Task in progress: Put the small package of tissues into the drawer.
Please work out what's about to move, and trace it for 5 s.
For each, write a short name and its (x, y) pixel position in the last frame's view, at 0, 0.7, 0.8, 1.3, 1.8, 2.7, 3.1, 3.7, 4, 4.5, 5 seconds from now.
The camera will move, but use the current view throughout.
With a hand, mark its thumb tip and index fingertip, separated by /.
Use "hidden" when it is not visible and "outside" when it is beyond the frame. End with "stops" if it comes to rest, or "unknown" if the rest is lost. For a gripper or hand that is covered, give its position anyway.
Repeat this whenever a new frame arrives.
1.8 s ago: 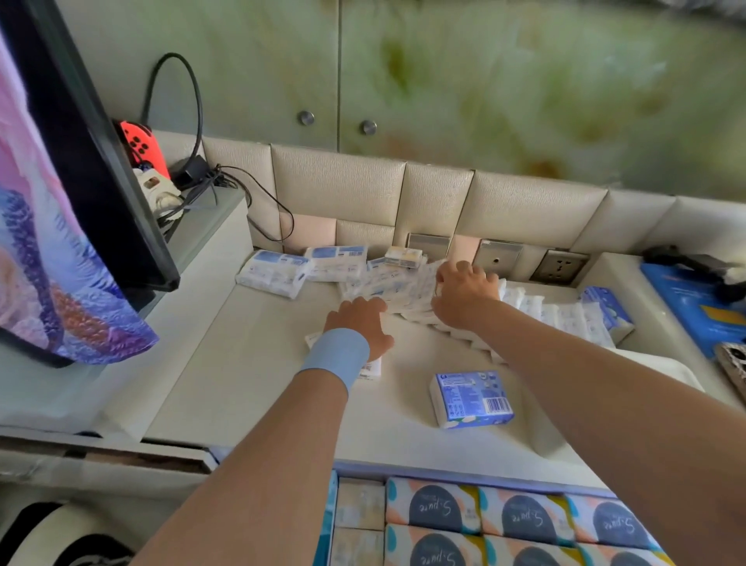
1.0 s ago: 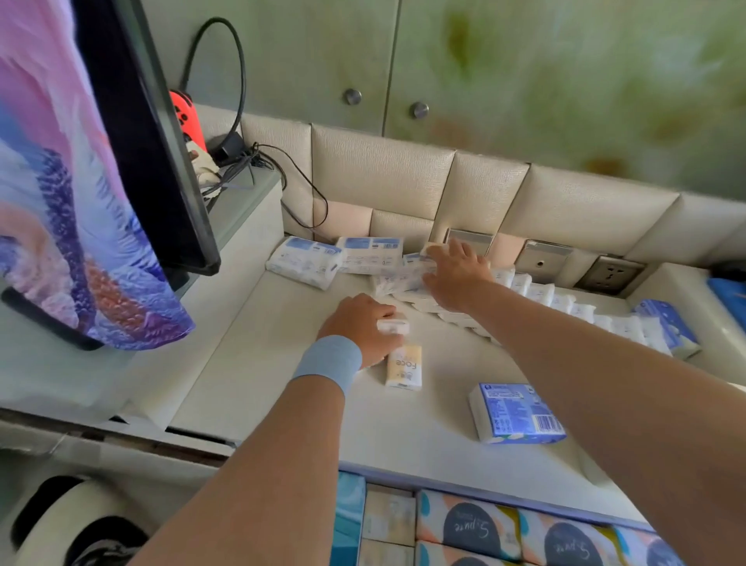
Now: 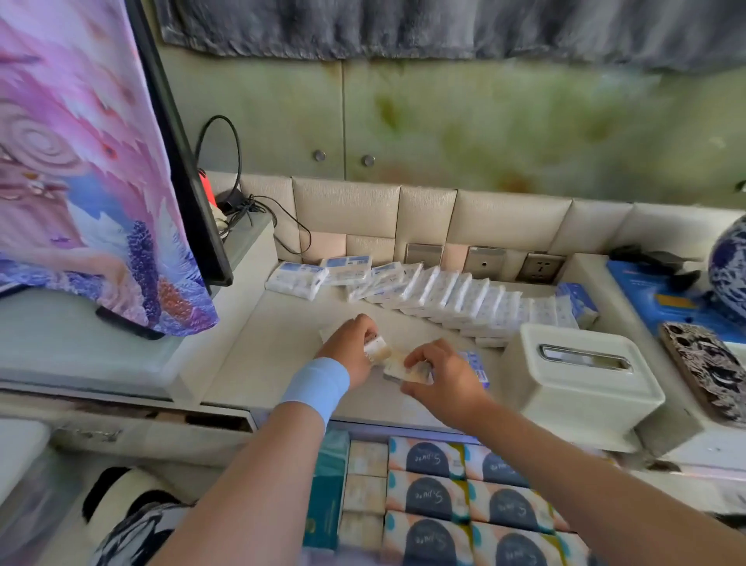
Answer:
small cream tissue packet: (377, 348) (326, 470) (326, 475) (363, 453) (368, 459) (368, 459) hidden hidden hidden hidden hidden
small cream tissue packet: (407, 369) (357, 517) (357, 520) (361, 527) (361, 527) (361, 527) (361, 527) hidden hidden hidden hidden
small cream tissue packet: (328, 335) (328, 335) (328, 335) (328, 335) (333, 358) (342, 397) (333, 447) (362, 518) (358, 524) (362, 479) (367, 482)
small cream tissue packet: (374, 350) (374, 350) (374, 350) (374, 350) (374, 350) (369, 411) (358, 498) (360, 509) (361, 514) (362, 524) (362, 524)
left hand: (361, 356)/(373, 335) (317, 475)/(321, 449) (320, 479)/(323, 455) (360, 447)/(352, 420) (336, 364)/(367, 330) (339, 412)/(340, 389) (323, 469)/(326, 441) (352, 542)/(356, 511) (352, 547)/(348, 515) (357, 488)/(359, 465) (351, 303)/(346, 286)
right hand: (402, 388)/(407, 368) (363, 547)/(368, 518) (360, 544)/(371, 510) (360, 473)/(371, 446) (374, 418)/(384, 427) (378, 428)/(369, 402) (366, 514)/(365, 499) (371, 547)/(374, 513) (363, 552)/(365, 511) (366, 479)/(365, 461) (395, 321)/(389, 294)

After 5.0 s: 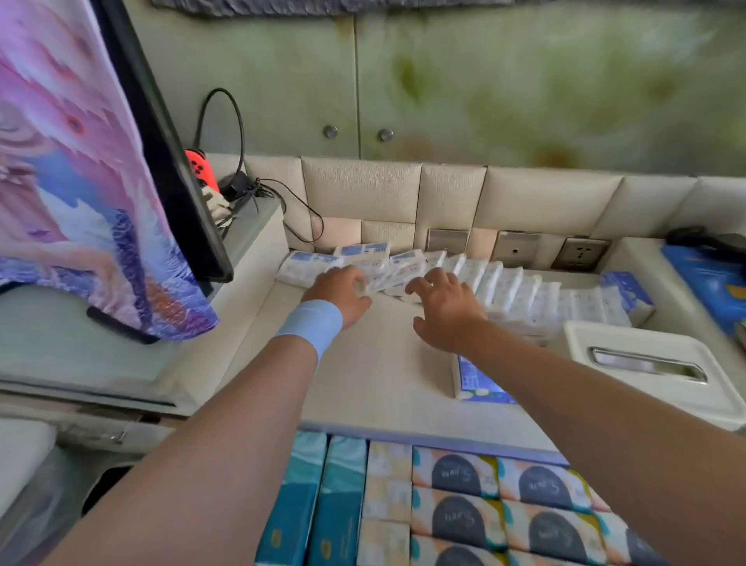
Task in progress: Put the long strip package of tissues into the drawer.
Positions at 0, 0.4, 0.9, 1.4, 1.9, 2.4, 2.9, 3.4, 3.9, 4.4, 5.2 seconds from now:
long white tissue pack: (307, 270) (307, 270) (298, 290) (270, 348) (283, 355) (310, 384) (315, 446) outside outside outside outside
long white tissue pack: (362, 257) (362, 257) (358, 276) (338, 341) (332, 338) (359, 363) (403, 471) outside outside outside outside
long white tissue pack: (395, 271) (395, 271) (392, 293) (375, 347) (371, 350) (367, 352) stops
blue tissue pack with barcode: (481, 380) (481, 380) (481, 380) (500, 382) stops
left hand: (368, 296)/(362, 277) (385, 282)/(362, 238) (353, 324)/(356, 291) (311, 391)/(326, 366) (297, 375)/(289, 360) (325, 419)/(300, 372) (303, 444)/(303, 387) outside outside outside outside
right hand: (417, 317)/(411, 286) (429, 311)/(402, 265) (413, 313)/(384, 295) (379, 385)/(375, 358) (327, 362)/(350, 329) (364, 372)/(373, 355) (425, 498)/(417, 480) outside outside outside outside

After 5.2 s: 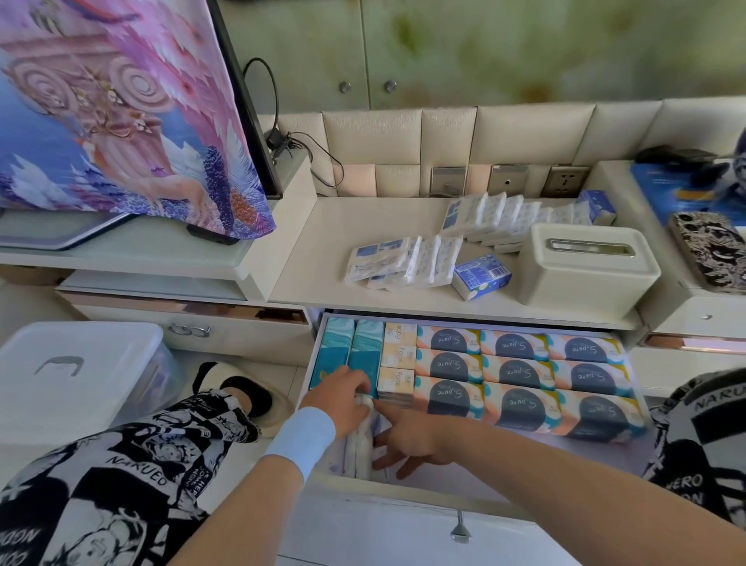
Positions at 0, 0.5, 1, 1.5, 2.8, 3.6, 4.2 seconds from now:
long white tissue pack: (378, 259) (378, 259) (393, 258) (378, 264) (353, 305) (392, 439) (377, 445)
long white tissue pack: (407, 263) (407, 263) (407, 263) (407, 263) (396, 267) (440, 373) (417, 450)
left hand: (365, 401)/(368, 388) (370, 327)/(372, 315) (370, 260)/(377, 242) (357, 254)/(371, 253) (342, 290)/(348, 245) (393, 421)/(402, 390) (373, 426)/(391, 403)
right hand: (383, 452)/(362, 409) (411, 307)/(396, 306) (421, 254)/(427, 259) (406, 260)/(414, 261) (410, 273)/(402, 273) (455, 345)/(447, 341) (432, 433)/(432, 427)

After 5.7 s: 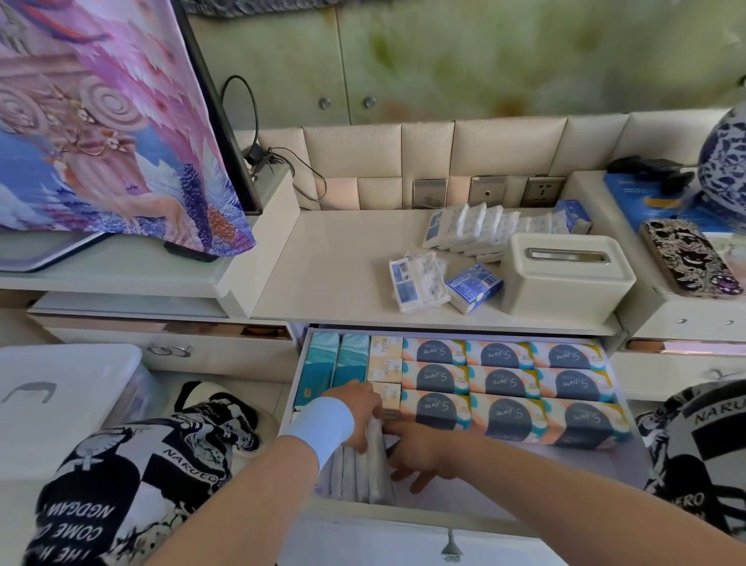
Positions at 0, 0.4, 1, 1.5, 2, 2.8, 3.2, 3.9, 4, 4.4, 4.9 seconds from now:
long white tissue pack: (409, 284) (409, 284) (412, 271) (410, 265) (386, 292) (383, 404) (403, 446) (393, 471) (393, 471) (395, 437) (383, 464)
long white tissue pack: (432, 279) (432, 279) (427, 270) (423, 263) (402, 307) (435, 400) (483, 442) (477, 476) (477, 474) (457, 430) (440, 417)
left hand: (365, 444)/(379, 407) (394, 342)/(399, 321) (413, 287)/(410, 266) (410, 265)/(396, 262) (389, 294)/(391, 281) (396, 378)/(391, 374) (405, 428)/(400, 377) (407, 470)/(411, 442) (403, 462)/(411, 430) (400, 396)/(404, 381) (416, 426)/(413, 423)
right hand: (387, 462)/(377, 431) (436, 334)/(425, 336) (436, 282)/(441, 269) (432, 264)/(434, 250) (428, 298)/(407, 280) (430, 397)/(439, 362) (468, 429)/(476, 415) (476, 442)/(462, 455) (474, 442)/(460, 455) (477, 404)/(453, 407) (468, 382)/(439, 379)

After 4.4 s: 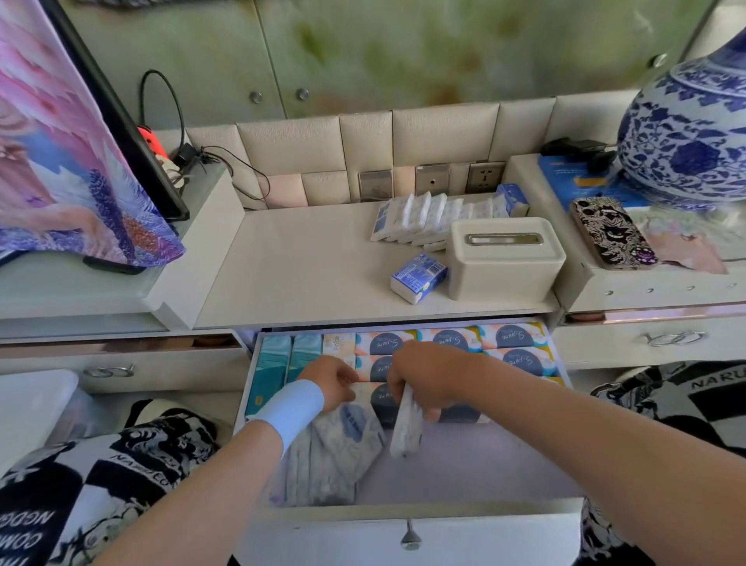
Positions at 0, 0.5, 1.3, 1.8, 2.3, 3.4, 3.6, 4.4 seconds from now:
long white tissue pack: (349, 435) (336, 465) (348, 472) (345, 473) (341, 477) (343, 462) stops
long white tissue pack: (407, 421) (389, 411) (397, 452) (372, 460) (357, 459) stops
long white tissue pack: hidden hidden hidden hidden (428, 220) (430, 212) (430, 210) (371, 233)
long white tissue pack: hidden hidden hidden hidden (418, 215) (418, 215) (417, 212) (364, 231)
long white tissue pack: hidden hidden hidden hidden (402, 215) (402, 215) (401, 212) (356, 227)
long white tissue pack: (386, 219) (386, 219) (386, 219) (386, 219) (386, 219) (386, 219) (388, 215) (349, 224)
left hand: (351, 394)/(356, 378) (369, 421)/(365, 418) (381, 442)/(387, 438) (343, 437)/(357, 412) (350, 453)/(352, 407) (368, 247)/(370, 237) (388, 230)/(386, 213) (369, 219)/(359, 223)
right hand: (422, 393)/(399, 399) (413, 373)/(384, 373) (381, 418)/(390, 443) (376, 443)/(375, 443) (357, 452)/(359, 451) (421, 230)/(412, 225) (432, 203)/(433, 198) (383, 232)/(374, 220)

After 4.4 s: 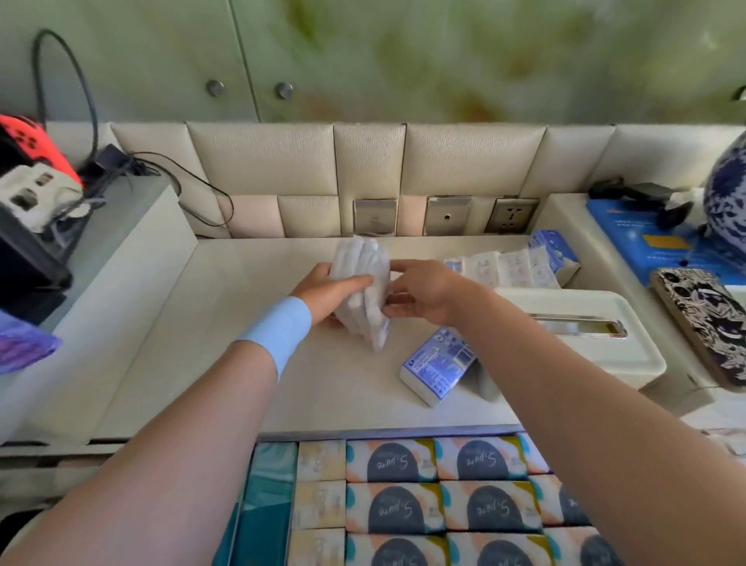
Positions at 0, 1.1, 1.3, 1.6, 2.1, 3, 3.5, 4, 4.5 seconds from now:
long white tissue pack: (377, 301) outside outside outside outside outside outside outside outside
long white tissue pack: (365, 292) (333, 546) outside outside outside outside outside outside outside
long white tissue pack: (353, 285) (312, 501) (317, 526) (317, 516) (322, 523) (299, 545) outside (332, 561) (393, 517)
long white tissue pack: (343, 278) (282, 563) outside (280, 549) outside outside stops
left hand: (373, 278)/(357, 280) outside/(305, 509) outside/(301, 485) outside/(334, 519) outside outside (329, 558)/(314, 560) (300, 516)/(283, 524) (358, 497)/(334, 504)
right hand: (391, 295)/(378, 274) (375, 561)/(386, 500) outside/(398, 504) outside/(384, 509) outside/(346, 475) outside outside outside (455, 523)/(441, 549)

